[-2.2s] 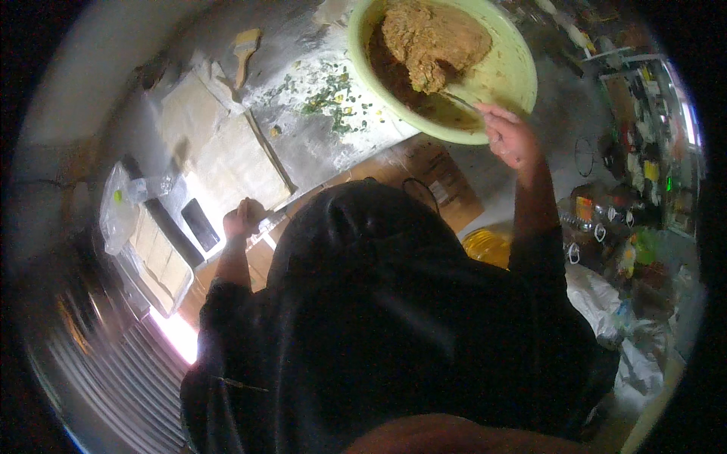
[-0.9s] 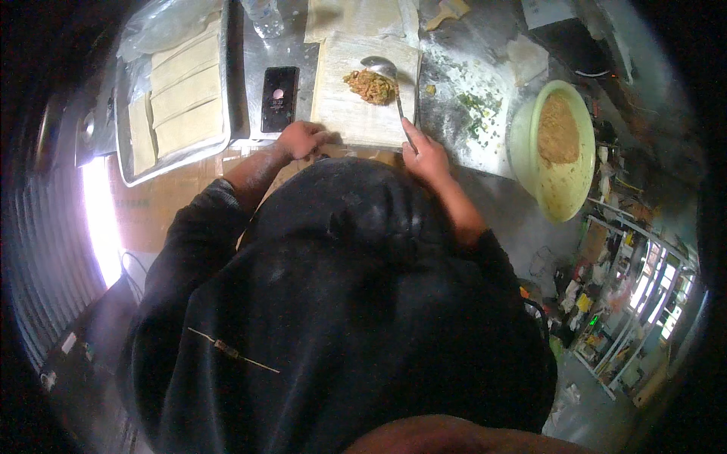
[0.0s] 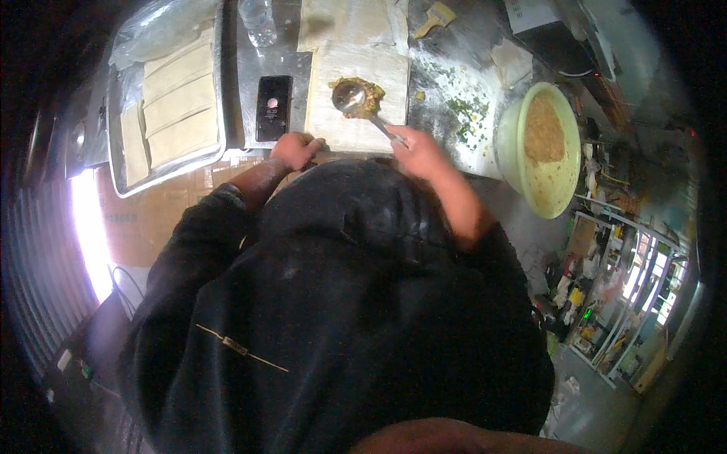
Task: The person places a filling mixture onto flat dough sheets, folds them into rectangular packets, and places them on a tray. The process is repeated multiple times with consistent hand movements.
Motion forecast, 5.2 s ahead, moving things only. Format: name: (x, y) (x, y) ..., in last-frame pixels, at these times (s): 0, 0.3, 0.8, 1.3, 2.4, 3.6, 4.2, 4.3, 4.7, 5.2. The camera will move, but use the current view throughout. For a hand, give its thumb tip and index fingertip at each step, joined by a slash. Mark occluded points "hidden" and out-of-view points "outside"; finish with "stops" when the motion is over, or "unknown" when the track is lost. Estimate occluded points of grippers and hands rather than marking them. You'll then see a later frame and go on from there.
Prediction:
metal ladle: (370, 117) (397, 110) (394, 112) (394, 131) (373, 88) (384, 112) (376, 117) (363, 121) (386, 122) (401, 118)
right hand: (397, 142)/(392, 126) (415, 134)/(411, 122) (411, 135)/(405, 124) (421, 165)/(412, 147) (394, 104)/(393, 94) (400, 130)/(396, 118) (399, 148)/(392, 129) (400, 155)/(391, 137) (412, 149)/(406, 136) (411, 145)/(408, 129)

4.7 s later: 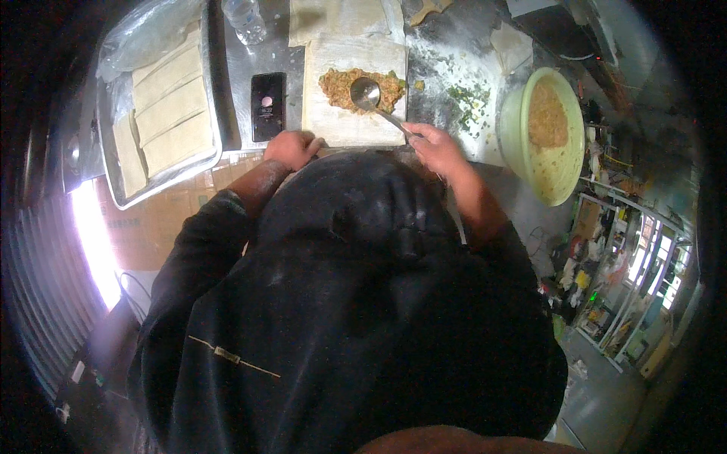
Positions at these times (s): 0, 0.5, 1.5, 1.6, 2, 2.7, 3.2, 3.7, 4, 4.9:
metal ladle: (385, 115) (401, 110) (369, 97) (400, 103) (428, 89) (419, 126) (397, 115) (391, 107) (381, 112) (468, 113)
right hand: (414, 141)/(407, 127) (413, 137)/(409, 120) (396, 123)/(392, 107) (410, 127)/(408, 111) (426, 126)/(428, 103) (444, 165)/(435, 144) (422, 157)/(412, 136) (404, 133)/(399, 117) (403, 134)/(395, 114) (473, 157)/(476, 139)

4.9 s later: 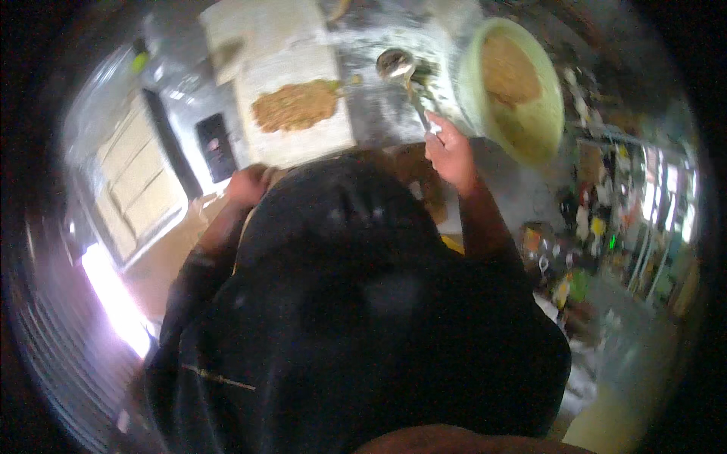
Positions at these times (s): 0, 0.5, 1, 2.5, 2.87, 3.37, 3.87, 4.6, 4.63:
metal ladle: (412, 93) (513, 114) (493, 113) hidden hidden hidden hidden hidden hidden
flat dough sheet: (293, 107) (293, 107) (293, 107) (290, 92) (288, 91) stops
left hand: (272, 171)/(269, 171) (281, 160)/(273, 156) (286, 160)/(283, 153) (314, 142)/(308, 107) (312, 138)/(304, 100) (301, 130)/(291, 94) (294, 125)/(278, 92) (257, 74)/(257, 58) (255, 73)/(256, 59)
right hand: (429, 138)/(430, 117) (515, 148)/(513, 133) (503, 140)/(498, 127) (332, 97)/(332, 81) (315, 130)/(307, 96) (311, 132)/(304, 97) (320, 117)/(324, 81) (319, 71)/(317, 49) (319, 66)/(316, 46)

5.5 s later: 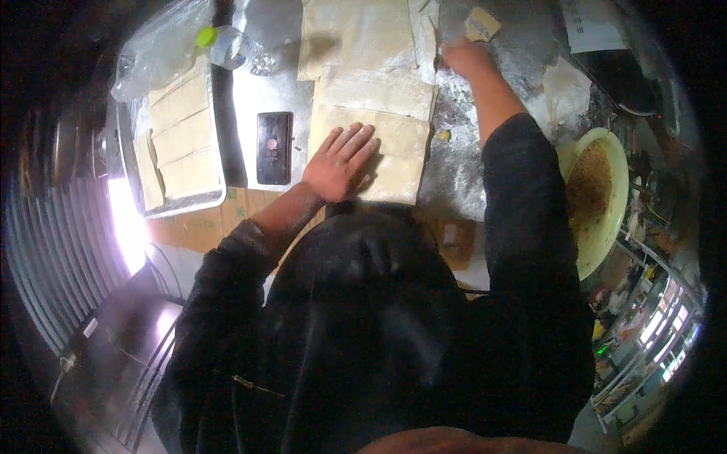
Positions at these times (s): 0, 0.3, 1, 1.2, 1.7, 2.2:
wooden pastry brush: (476, 31) (487, 38) (454, 81) (365, 85) (411, 89) (477, 86)
left hand: (369, 175)/(377, 138) (371, 164)/(368, 124) (372, 161)/(369, 122) (372, 160)/(368, 121) (366, 113)/(359, 80) (344, 71)/(350, 61)
right hand: (440, 51)/(450, 39) (479, 48)/(495, 35) (450, 76)/(466, 65) (379, 81)/(393, 66) (416, 89)/(431, 77) (462, 83)/(468, 71)

